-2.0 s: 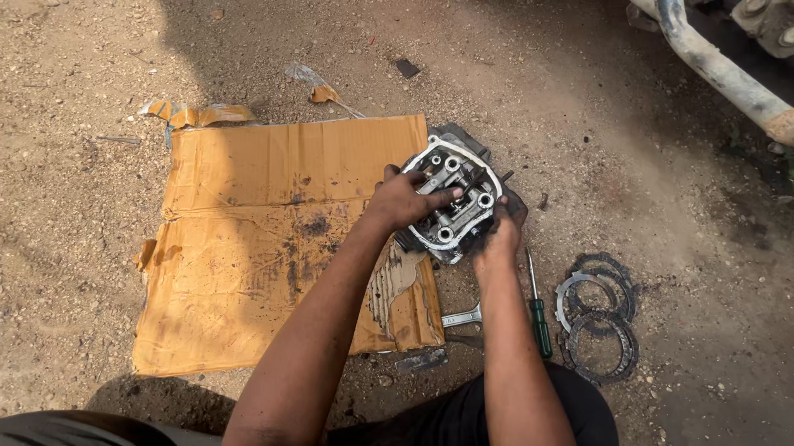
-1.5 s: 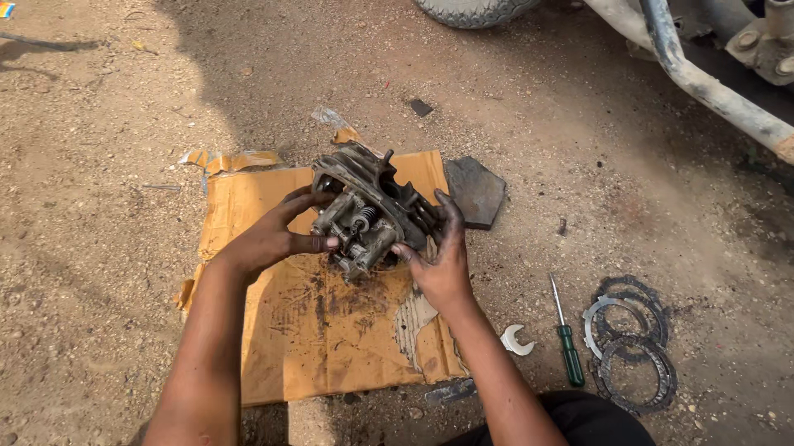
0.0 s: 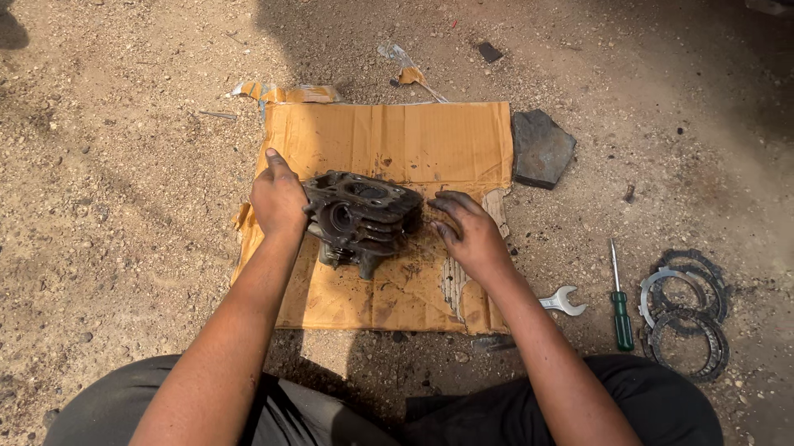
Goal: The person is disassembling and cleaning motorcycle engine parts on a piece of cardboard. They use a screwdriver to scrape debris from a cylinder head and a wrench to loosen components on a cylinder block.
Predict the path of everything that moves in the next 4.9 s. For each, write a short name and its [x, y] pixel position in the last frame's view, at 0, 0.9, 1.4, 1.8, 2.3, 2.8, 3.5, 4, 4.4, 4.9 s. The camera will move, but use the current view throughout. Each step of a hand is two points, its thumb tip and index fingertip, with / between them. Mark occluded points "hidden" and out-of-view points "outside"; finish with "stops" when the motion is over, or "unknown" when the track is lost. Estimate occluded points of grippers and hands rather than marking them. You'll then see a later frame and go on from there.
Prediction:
finned motorcycle cylinder head: [360, 221] [348, 211] [350, 209] [362, 214] [346, 213] [346, 213] [359, 215] [362, 214] [364, 207] [379, 207]
silver open-ended wrench: [536, 304] [536, 304] [527, 300] [542, 291] [507, 253] [483, 213] stops
small flat metal scraper blade: [495, 342] [495, 342] [495, 342] [495, 342] [495, 342] hidden hidden [500, 289] [438, 183] [421, 182]
left hand: [273, 151]/[296, 184] [272, 149]/[291, 165] [278, 155]/[295, 165] [279, 142]/[299, 152] [240, 135]/[275, 145] [253, 154]/[285, 164] [341, 255]/[330, 169] [336, 244]/[325, 180] [354, 231]/[321, 189] [371, 239]/[340, 190]
right hand: [434, 226]/[433, 201] [542, 341]/[529, 291] [559, 316]/[540, 277] [579, 294]/[568, 285] [523, 292]/[533, 254] [509, 362]/[495, 339] [522, 303]/[515, 295] [530, 302]/[512, 278] [434, 194]/[436, 200] [424, 180]/[412, 195]

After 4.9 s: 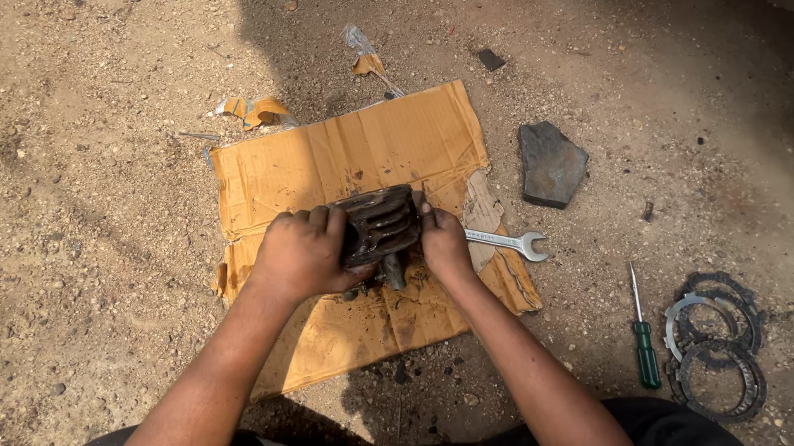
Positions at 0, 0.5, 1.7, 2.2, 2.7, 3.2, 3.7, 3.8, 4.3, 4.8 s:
finned motorcycle cylinder head: [375, 235] [364, 234] [359, 224] [362, 221] [367, 225] [367, 227] stops
small flat metal scraper blade: [422, 206] [405, 224] [407, 223] [447, 186] [409, 214] [444, 189] [426, 212] [425, 211] [437, 203] [427, 218]
left hand: [364, 273]/[330, 221] [354, 265]/[322, 219] [348, 241]/[318, 207] [350, 230]/[317, 205] [358, 238]/[324, 210] [360, 240]/[326, 212] [360, 258]/[331, 219] stops
right hand: [424, 205]/[412, 219] [412, 221]/[410, 240] [414, 229]/[405, 199] [449, 193]/[443, 184] [423, 227]/[407, 200] [450, 196]/[446, 173] [424, 208]/[427, 211] [426, 205]/[428, 210] [441, 200]/[441, 204] [427, 214]/[434, 211]

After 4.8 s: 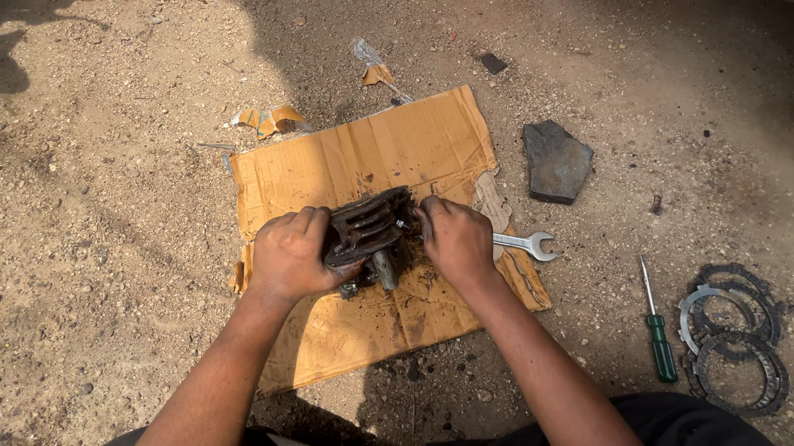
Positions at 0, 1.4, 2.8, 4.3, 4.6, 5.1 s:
finned motorcycle cylinder head: [366, 235] [367, 237] [369, 242] [380, 246] [384, 237] [363, 216]
small flat metal scraper blade: [421, 218] [407, 236] [420, 250] [436, 208] [457, 204] [455, 200]
left hand: [356, 262]/[327, 220] [356, 270]/[323, 229] [353, 270]/[325, 227] [382, 290]/[378, 221] [381, 276]/[361, 214] [314, 230]/[316, 192]
right hand: [423, 214]/[429, 211] [409, 231]/[400, 231] [434, 257]/[430, 265] [434, 209]/[435, 212] [460, 206]/[444, 208] [454, 203]/[450, 208]

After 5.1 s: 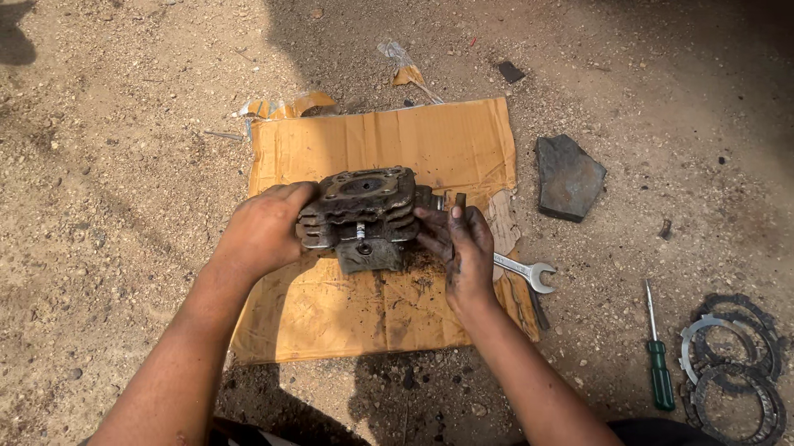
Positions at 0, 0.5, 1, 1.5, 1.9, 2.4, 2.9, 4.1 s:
small flat metal scraper blade: [459, 207] [445, 223] [377, 252] [384, 276] [375, 248] [371, 246] hidden [383, 236]
left hand: [313, 228]/[318, 189] [336, 250]/[326, 190] [325, 247]/[329, 197] [322, 251]/[327, 202] [330, 245]/[330, 202] [330, 247]/[326, 201] [350, 248]/[332, 199] [340, 244]/[329, 198]
right hand: [458, 209]/[453, 215] [446, 221]/[443, 209] [387, 280]/[377, 247] [375, 270]/[376, 271] [375, 264]/[380, 266] [375, 259]/[379, 266] [381, 257]/[380, 253] [386, 236]/[377, 252]

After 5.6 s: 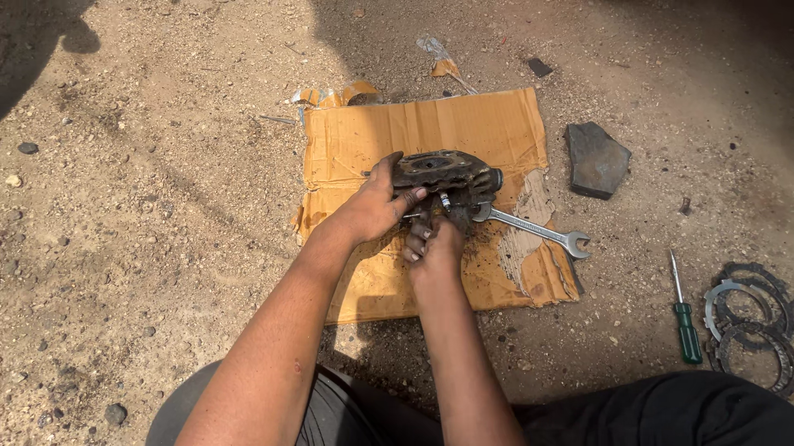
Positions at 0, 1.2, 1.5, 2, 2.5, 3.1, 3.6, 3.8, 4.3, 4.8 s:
small flat metal scraper blade: [437, 208] [462, 204] [459, 206] [461, 214] [483, 208] [509, 191] [496, 199] [507, 194] [486, 200] [480, 200]
right hand: [430, 216]/[424, 216] [462, 212]/[454, 214] [464, 212]/[454, 219] [470, 211]/[468, 208] [480, 223]/[479, 225] [531, 213]/[531, 195] [521, 212]/[508, 196] [531, 216]/[514, 188] [507, 232]/[492, 199] [493, 235]/[491, 200]

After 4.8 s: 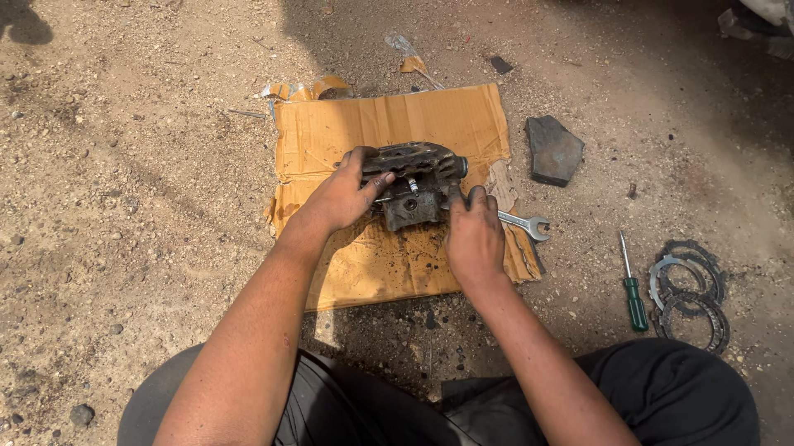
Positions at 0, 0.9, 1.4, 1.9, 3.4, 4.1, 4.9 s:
finned motorcycle cylinder head: [408, 183] [395, 173] [406, 175] stops
silver open-ended wrench: [502, 217] [502, 217] [502, 217] [507, 208] [523, 225] [487, 226] [525, 202]
left hand: [390, 174]/[368, 150] [444, 192]/[449, 178] [442, 178]/[441, 162] [440, 203]/[453, 186] [441, 207]/[457, 184] [443, 202]/[455, 183] [432, 199]/[447, 181]
right hand: [463, 222]/[461, 189] [449, 192]/[462, 152] [547, 231]/[556, 201] [534, 235]/[529, 214] [498, 253]/[495, 221] [485, 257]/[485, 237] [503, 246]/[506, 212]

